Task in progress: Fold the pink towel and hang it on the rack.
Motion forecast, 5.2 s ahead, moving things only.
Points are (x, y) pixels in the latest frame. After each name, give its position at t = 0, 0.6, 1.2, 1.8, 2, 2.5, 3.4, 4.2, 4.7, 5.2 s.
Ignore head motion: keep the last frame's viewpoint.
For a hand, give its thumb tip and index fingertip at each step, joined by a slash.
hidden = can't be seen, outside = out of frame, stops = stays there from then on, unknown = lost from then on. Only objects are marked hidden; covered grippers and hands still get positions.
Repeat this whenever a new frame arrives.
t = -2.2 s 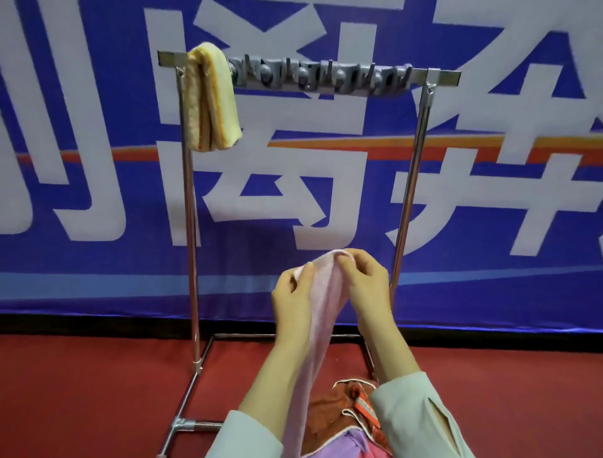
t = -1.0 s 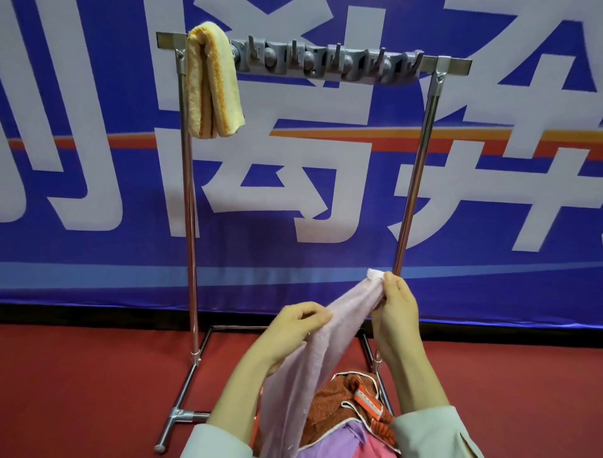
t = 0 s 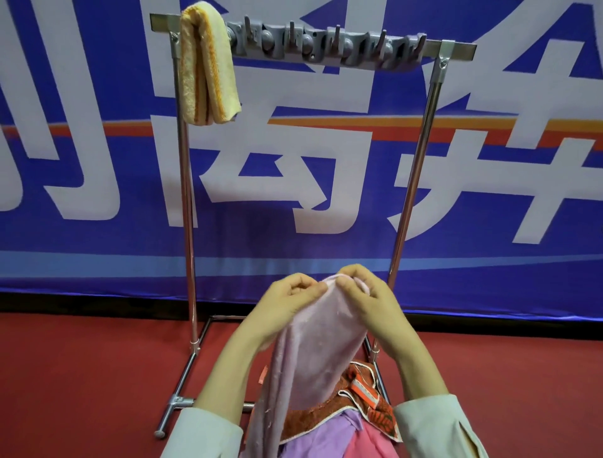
light pink towel: (314, 349) (317, 352) (322, 358) (317, 372) (316, 361) (321, 359) (329, 363) (333, 344) (320, 358) (321, 359)
left hand: (327, 287)/(323, 294) (317, 274)/(323, 278) (289, 293)/(292, 295) (322, 276)/(320, 281) (320, 292)/(322, 299) (319, 274)/(321, 283) (318, 279)/(318, 287) (315, 283)/(315, 287) (322, 282)/(334, 273) (313, 283)/(324, 280)
right hand: (336, 276)/(333, 285) (314, 295)/(320, 297) (381, 252)/(374, 266) (326, 289)/(330, 299) (356, 263)/(356, 279) (331, 288)/(341, 280) (332, 285)/(335, 280) (382, 264)/(379, 277) (355, 275)/(341, 266) (322, 280)/(338, 296)

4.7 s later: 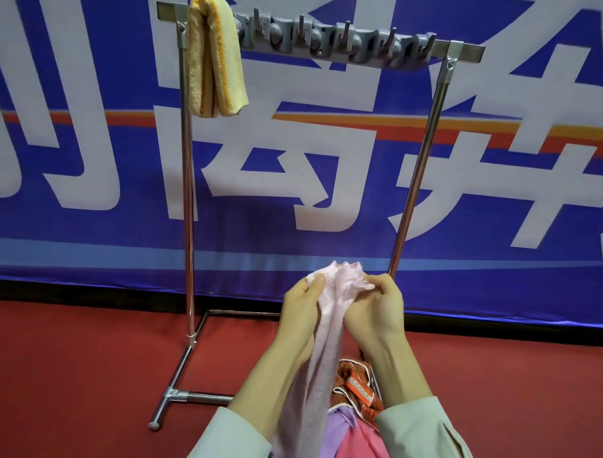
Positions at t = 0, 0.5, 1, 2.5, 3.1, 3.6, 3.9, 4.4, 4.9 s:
light pink towel: (320, 354) (320, 355) (311, 363) (319, 372) (337, 376) (317, 365) (303, 360) (292, 348) (289, 322)
left hand: (323, 278)/(336, 270) (314, 279)/(325, 277) (320, 279)/(329, 284) (324, 284)/(334, 282) (349, 293)/(357, 290) (323, 278)/(333, 293) (293, 260)/(303, 263) (226, 244)/(237, 243) (213, 259)/(221, 257)
right hand: (358, 272)/(343, 263) (324, 276)/(339, 293) (326, 289)/(316, 280) (327, 285)/(329, 287) (356, 269)/(361, 275) (330, 286)/(330, 289) (317, 307)/(340, 323) (365, 336)/(363, 323) (386, 307)/(387, 302)

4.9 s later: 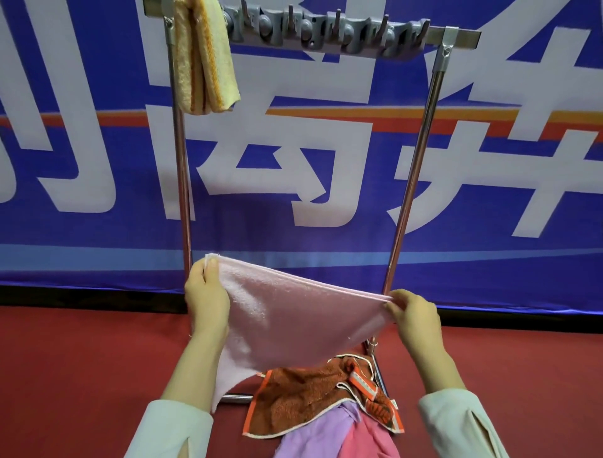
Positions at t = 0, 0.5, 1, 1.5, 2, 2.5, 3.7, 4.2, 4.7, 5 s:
light pink towel: (287, 319) (297, 346) (317, 340) (303, 359) (306, 348) (311, 368) (300, 353) (313, 334) (289, 351) (284, 354)
left hand: (209, 258)/(217, 256) (215, 257)/(226, 256) (219, 264)/(229, 269) (298, 267)/(304, 277) (318, 272)/(317, 278) (330, 284)/(327, 282) (270, 272)/(274, 266) (264, 274)/(281, 264) (291, 264)/(269, 255) (292, 265)/(272, 256)
right hand: (386, 302)/(387, 296) (380, 303)/(384, 305) (400, 283)/(394, 291) (339, 293)/(332, 273) (322, 275)/(321, 288) (328, 267)/(333, 277) (358, 288)/(365, 291) (363, 280)/(351, 289) (337, 317)/(317, 297) (316, 300)/(308, 295)

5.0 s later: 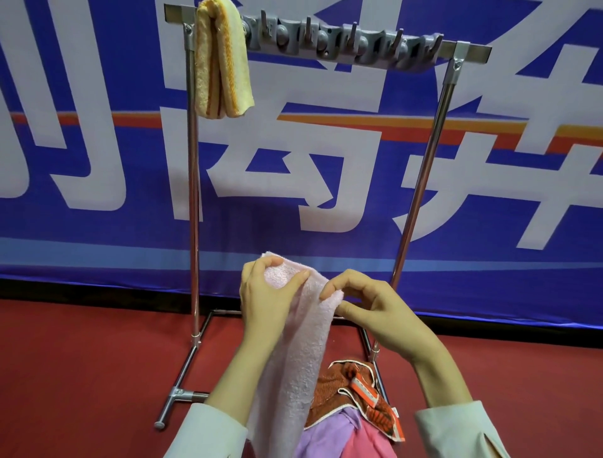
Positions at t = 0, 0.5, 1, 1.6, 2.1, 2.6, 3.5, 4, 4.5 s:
light pink towel: (294, 357) (297, 371) (327, 357) (324, 362) (339, 353) (326, 342) (349, 333) (353, 334) (331, 348)
left hand: (302, 269)/(283, 259) (328, 291)/(328, 283) (327, 281)/(318, 272) (339, 301)/(324, 274) (337, 287)/(322, 264) (345, 317)/(330, 281) (348, 371)/(355, 336) (361, 370)/(358, 324) (342, 320)/(346, 314)
right hand: (327, 304)/(320, 299) (325, 292)/(314, 291) (330, 283)/(336, 263) (340, 281)/(349, 262) (345, 280)/(353, 260) (350, 268)/(339, 262) (391, 248)/(372, 241) (383, 254)/(360, 254) (422, 274)/(400, 272)

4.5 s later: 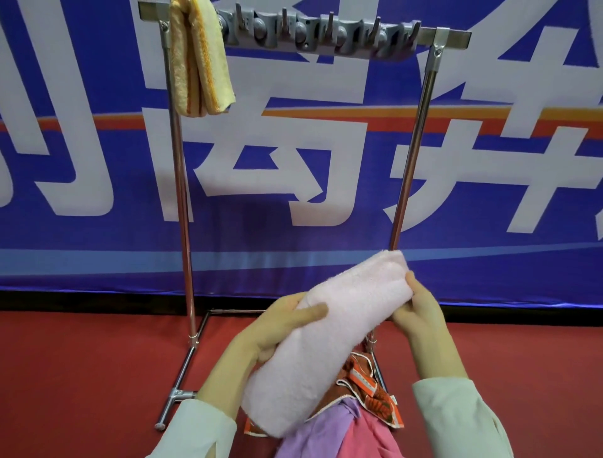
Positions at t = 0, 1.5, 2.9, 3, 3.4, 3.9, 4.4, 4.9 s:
light pink towel: (322, 340) (324, 304) (310, 297) (310, 296) (308, 300) (308, 302) (311, 308) (319, 296)
left hand: (330, 312)/(335, 306) (317, 262)/(279, 240) (276, 260)/(317, 281) (287, 264)/(320, 283) (292, 267)/(318, 287) (312, 299)/(318, 300) (310, 284)/(327, 291) (315, 312)/(318, 283)
right hand: (409, 262)/(388, 262) (334, 275)/(334, 266) (323, 277)/(309, 279) (321, 281)/(307, 281) (317, 305)/(314, 291) (315, 292)/(324, 277) (318, 289)/(341, 296) (339, 275)/(335, 291)

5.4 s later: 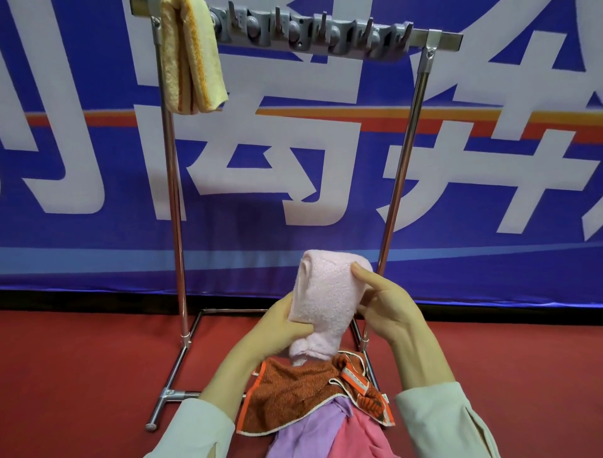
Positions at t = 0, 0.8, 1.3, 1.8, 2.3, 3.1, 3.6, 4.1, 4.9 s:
light pink towel: (327, 302) (298, 326) (306, 349) (312, 334) (297, 193) (245, 71) (248, 78) (252, 81) (242, 81)
left hand: (311, 330)/(321, 299) (294, 283)/(297, 285) (323, 318)/(322, 322) (313, 305)/(310, 305) (284, 128)/(291, 141) unknown
right hand: (347, 267)/(342, 271) (319, 293)/(327, 315) (314, 277)/(301, 302) (322, 306)/(316, 303) (309, 131)/(300, 146) (232, 2)/(230, 5) (229, 11)/(225, 20) (236, 26)/(247, 39) (256, 110)/(254, 110)

